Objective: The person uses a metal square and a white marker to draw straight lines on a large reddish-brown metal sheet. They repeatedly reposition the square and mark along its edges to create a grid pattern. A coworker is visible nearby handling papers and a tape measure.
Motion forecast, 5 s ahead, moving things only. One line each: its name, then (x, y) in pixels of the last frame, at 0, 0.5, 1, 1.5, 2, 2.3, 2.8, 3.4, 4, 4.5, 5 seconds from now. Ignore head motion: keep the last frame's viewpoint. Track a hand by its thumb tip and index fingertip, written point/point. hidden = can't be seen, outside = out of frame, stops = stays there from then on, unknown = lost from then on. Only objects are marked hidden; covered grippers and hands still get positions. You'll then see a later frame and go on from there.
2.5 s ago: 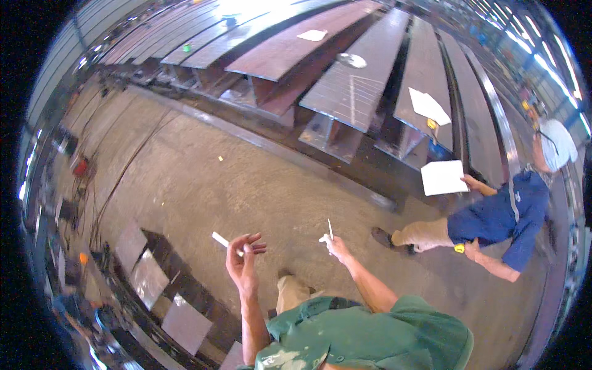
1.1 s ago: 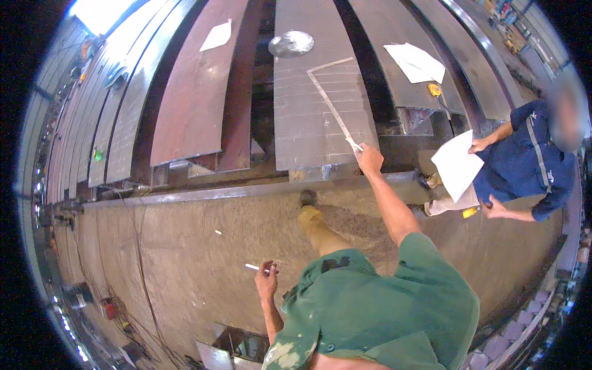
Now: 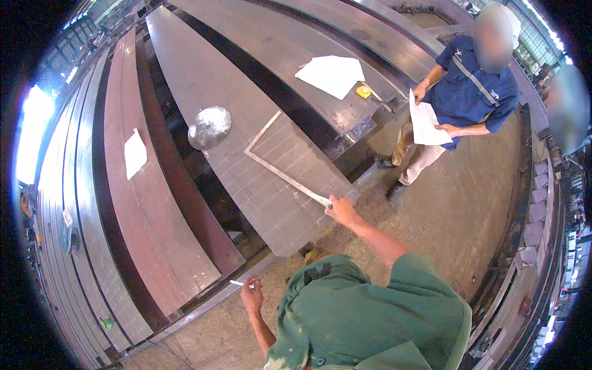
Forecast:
L-shaped metal square: (279, 173) (274, 154) (205, 197) (167, 301) (159, 294) (128, 259) (119, 277) (127, 301) (127, 306) (111, 304) (125, 301)
white chalk marker: (325, 201) (332, 198) (322, 208) (282, 228) (283, 262) (251, 253) (235, 260) (223, 311) (220, 322) (212, 306) (229, 315)
white cigarette: (239, 284) (244, 264) (240, 276) (233, 346) (187, 331) (167, 334) (112, 361) hidden hidden hidden hidden
left hand: (257, 281)/(255, 277) (263, 265)/(259, 261) (259, 276)/(255, 272) (246, 338)/(243, 334) (203, 331)/(201, 324) (178, 331)/(178, 326) outside/(117, 363) unknown
right hand: (326, 209)/(334, 203) (327, 202)/(335, 205) (316, 221)/(315, 222) (277, 238)/(274, 239) (279, 270)/(278, 273) (249, 263)/(249, 265) (236, 268)/(237, 272) (221, 318)/(225, 322) (217, 327)/(219, 330) (210, 309)/(210, 316) (227, 319)/(227, 323)

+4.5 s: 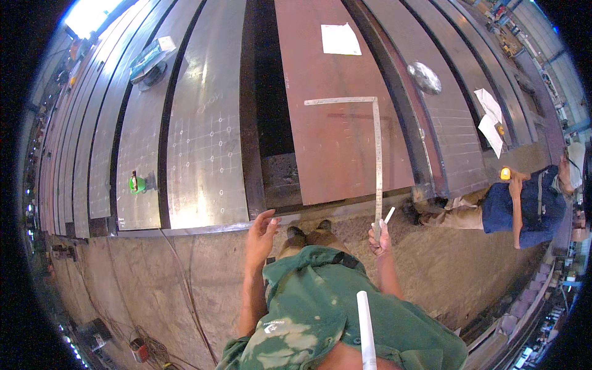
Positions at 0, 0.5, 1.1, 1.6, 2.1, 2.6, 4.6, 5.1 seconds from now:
L-shaped metal square: (378, 148) (389, 155) (398, 165) (399, 184) (379, 182) (379, 176) (385, 187) (387, 177)
white chalk marker: (388, 216) (397, 231) (395, 238) (391, 235) (382, 237) (379, 237) (382, 238) (380, 226)
left hand: (275, 220)/(274, 212) (302, 195)/(293, 197) (300, 225)/(299, 225) (259, 291)/(261, 293) (289, 232)/(289, 232) (289, 245)/(282, 241) (252, 107)/(251, 109) (256, 157)/(253, 156)
right hand: (382, 219)/(374, 227) (391, 235)/(382, 241) (389, 242)/(379, 246) (385, 235)/(375, 237) (376, 239)/(366, 243) (373, 236)/(364, 240) (372, 237)/(364, 250) (366, 221)/(358, 235)

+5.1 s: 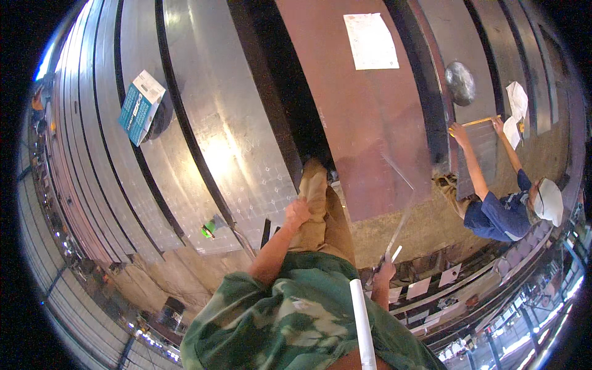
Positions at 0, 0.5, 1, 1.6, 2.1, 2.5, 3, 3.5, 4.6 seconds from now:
L-shaped metal square: (406, 213) (396, 201) (397, 208) (393, 200) (398, 190) (409, 182) (397, 178) stops
white chalk marker: (396, 254) (387, 245) (376, 252) (370, 243) (368, 225) (366, 200) (348, 204) (334, 207) (335, 220)
left hand: (309, 208)/(304, 201) (302, 203)/(299, 200) (292, 200)/(290, 195) (277, 179)/(276, 171) (439, 129)/(436, 124) (439, 134)/(441, 130) (422, 132)/(422, 129) (423, 125)/(423, 123) (426, 125)/(426, 123)
right hand: (388, 252)/(383, 258) (378, 245)/(374, 251) (368, 248)/(362, 255) (363, 241)/(356, 246) (364, 224)/(355, 227) (366, 196)/(356, 197) (347, 203)/(343, 203) (335, 204)/(330, 202) (336, 216)/(331, 212)

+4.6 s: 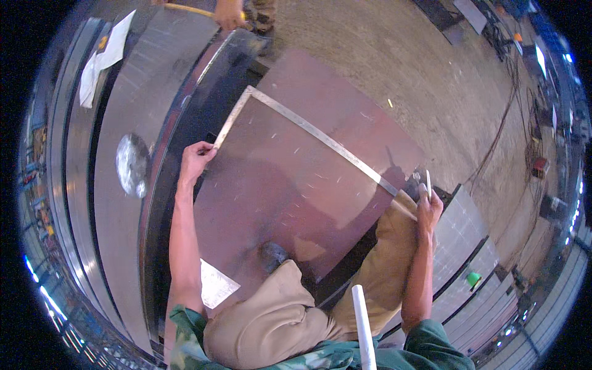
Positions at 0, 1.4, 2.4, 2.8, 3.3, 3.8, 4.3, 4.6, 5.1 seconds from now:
L-shaped metal square: (314, 132) (325, 140) (306, 126) (276, 104) (274, 105) (315, 136) (307, 139) (309, 139) (303, 132)
white chalk marker: (428, 183) (427, 172) (307, 92) (264, 88) (263, 91) (335, 99) (354, 152) (354, 154) (324, 120)
right hand: (423, 186)/(420, 192) (431, 180)/(417, 185) (330, 117)/(322, 93) (288, 110)/(278, 89) (286, 108)/(275, 92) (362, 127)/(350, 103) (379, 181)/(370, 155) (380, 183)/(370, 159) (350, 149)/(341, 124)

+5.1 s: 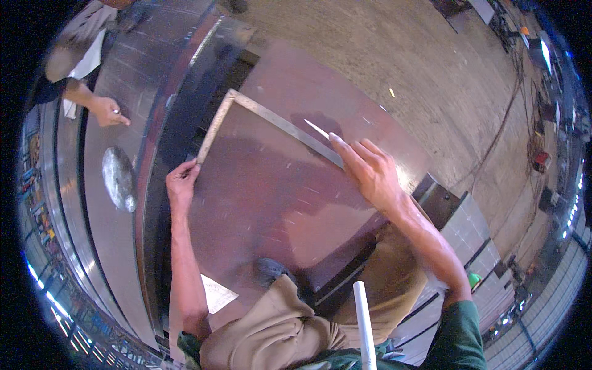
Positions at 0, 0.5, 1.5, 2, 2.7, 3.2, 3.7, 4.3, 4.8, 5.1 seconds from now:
L-shaped metal square: (296, 133) (256, 103) (255, 103) (300, 127) (314, 134) (315, 134) (312, 136) (306, 141) (300, 146) (297, 150)
white chalk marker: (318, 129) (245, 97) (242, 94) (306, 133) (398, 199) (411, 208) (416, 193) (388, 169) (390, 166) (408, 164)
right hand: (349, 163)/(338, 135) (273, 120)/(261, 99) (268, 113)/(256, 100) (336, 158)/(321, 139) (417, 219)/(406, 203) (427, 231)/(423, 219) (433, 221)/(429, 199) (408, 202)/(405, 178) (410, 203)/(409, 174) (424, 197)/(423, 175)

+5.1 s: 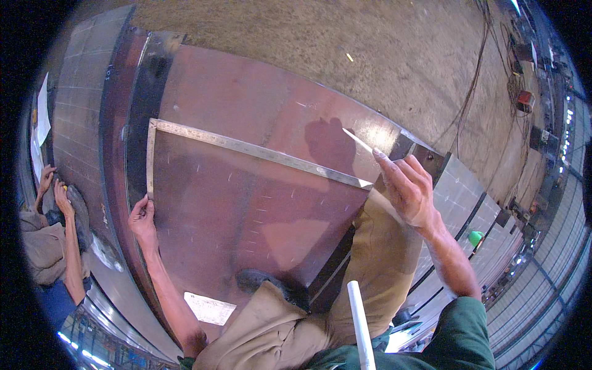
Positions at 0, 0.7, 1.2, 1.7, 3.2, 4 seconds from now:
white chalk marker: (359, 142) (353, 150) (316, 161) (302, 163) (364, 184) (377, 189)
right hand: (387, 175)/(380, 151) (383, 186)/(376, 156) (356, 197)/(339, 167) (341, 196)/(323, 170) (392, 209)/(378, 187) (400, 214)/(390, 197)

